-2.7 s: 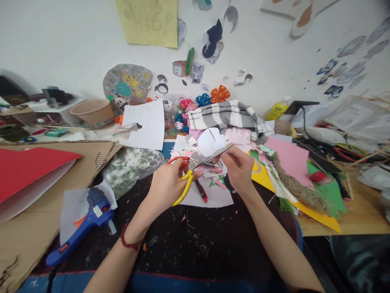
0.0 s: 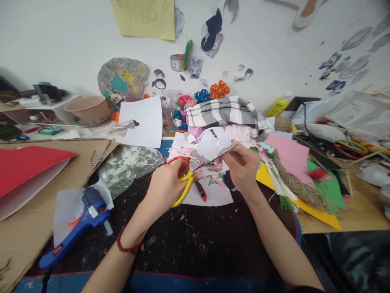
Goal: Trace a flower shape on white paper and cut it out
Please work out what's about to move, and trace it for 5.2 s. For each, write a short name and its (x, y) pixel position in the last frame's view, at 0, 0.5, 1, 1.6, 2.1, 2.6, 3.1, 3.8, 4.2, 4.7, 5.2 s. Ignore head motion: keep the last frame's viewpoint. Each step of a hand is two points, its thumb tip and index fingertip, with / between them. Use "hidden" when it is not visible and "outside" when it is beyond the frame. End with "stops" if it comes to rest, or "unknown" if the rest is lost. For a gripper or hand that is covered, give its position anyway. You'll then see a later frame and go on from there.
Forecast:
white paper flower cutout: (213, 142) (211, 146) (210, 146) (209, 146) (209, 146) (209, 147) (209, 149) (208, 151) (208, 152) (209, 155) (212, 150)
left hand: (197, 173)/(180, 176) (190, 176)/(184, 168) (192, 175)/(185, 167) (197, 172)/(185, 173) (198, 172)/(184, 174) (197, 172)/(183, 174) (196, 173)/(183, 175) (196, 174)/(183, 174) (196, 175)/(183, 174) (197, 176)/(180, 178) (196, 178)/(185, 174)
right hand: (222, 153)/(221, 154) (220, 157)/(220, 158) (219, 157)/(217, 160) (218, 158)/(215, 160) (218, 159)/(216, 161) (218, 160)/(217, 162) (219, 160)/(218, 161) (219, 160)/(219, 161) (219, 160)/(218, 161) (218, 163)/(219, 163) (223, 156)/(222, 159)

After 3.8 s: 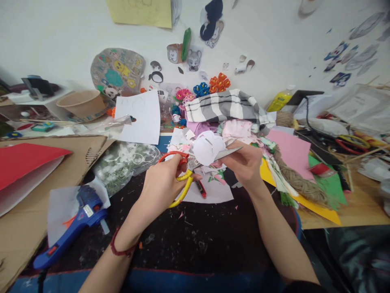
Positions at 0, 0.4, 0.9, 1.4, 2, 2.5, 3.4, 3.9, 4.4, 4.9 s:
white paper flower cutout: (208, 147) (207, 148) (208, 151) (212, 146) (209, 148) (206, 152) (207, 158) (206, 154) (207, 158) (210, 165)

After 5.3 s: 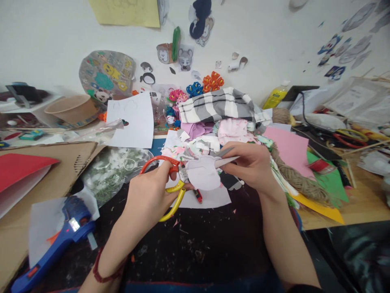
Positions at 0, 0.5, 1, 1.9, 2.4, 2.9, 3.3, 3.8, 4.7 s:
white paper flower cutout: (204, 173) (206, 173) (208, 175) (207, 174) (204, 173) (199, 165) (197, 161) (195, 154) (196, 144)
right hand: (217, 164)/(219, 165) (216, 161)/(216, 160) (216, 161)/(216, 161) (216, 161)/(216, 161) (217, 158)/(218, 155) (215, 155)/(218, 155) (214, 155)/(215, 154) stops

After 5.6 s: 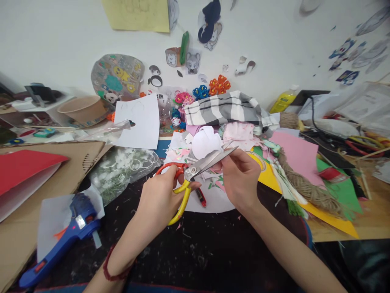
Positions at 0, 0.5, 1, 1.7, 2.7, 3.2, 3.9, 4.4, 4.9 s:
white paper flower cutout: (207, 142) (208, 142) (210, 137) (211, 140) (211, 139) (216, 138) (218, 139) (216, 138) (220, 148)
right hand: (220, 155)/(222, 157) (218, 157)/(220, 158) (218, 158)/(219, 157) (221, 158)/(222, 163) (222, 157)/(223, 157) (221, 156)/(223, 155) (221, 154)/(223, 156) (231, 147)/(226, 149) (226, 151)/(226, 147)

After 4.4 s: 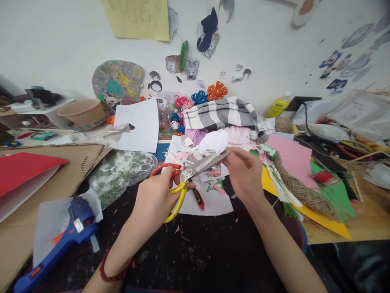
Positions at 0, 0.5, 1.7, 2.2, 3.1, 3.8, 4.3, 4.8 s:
white paper flower cutout: (214, 142) (218, 151) (221, 148) (224, 146) (224, 146) (227, 143) stops
right hand: (228, 151)/(224, 152) (223, 155)/(223, 151) (225, 154)/(225, 151) (227, 152)/(228, 150) (228, 152)/(230, 153) (231, 150)/(232, 152) (231, 150)/(230, 150) (231, 148)/(230, 149)

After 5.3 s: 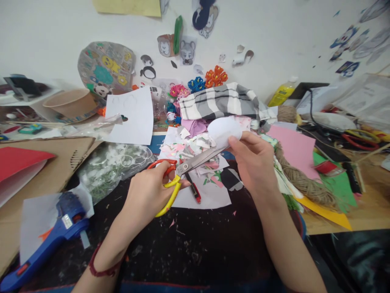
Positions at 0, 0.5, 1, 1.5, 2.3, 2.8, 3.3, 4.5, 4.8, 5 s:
red and yellow handled scissors: (182, 169) (181, 170) (171, 162) (162, 154) (148, 155) stops
white paper flower cutout: (225, 130) (234, 127) (229, 128) (197, 141) (170, 142) (182, 138) (183, 146) (186, 146) stops
left hand: (182, 181)/(168, 181) (180, 180)/(166, 180) (183, 172)/(171, 179) (189, 166)/(174, 170) (176, 164)/(161, 169) (174, 165)/(159, 170) stops
right hand: (229, 139)/(229, 140) (237, 131)/(234, 133) (233, 134)/(230, 134) (202, 146)/(196, 147) (175, 148)/(169, 144) (186, 143)/(181, 143) (188, 150)/(190, 156) (190, 153)/(192, 158) stops

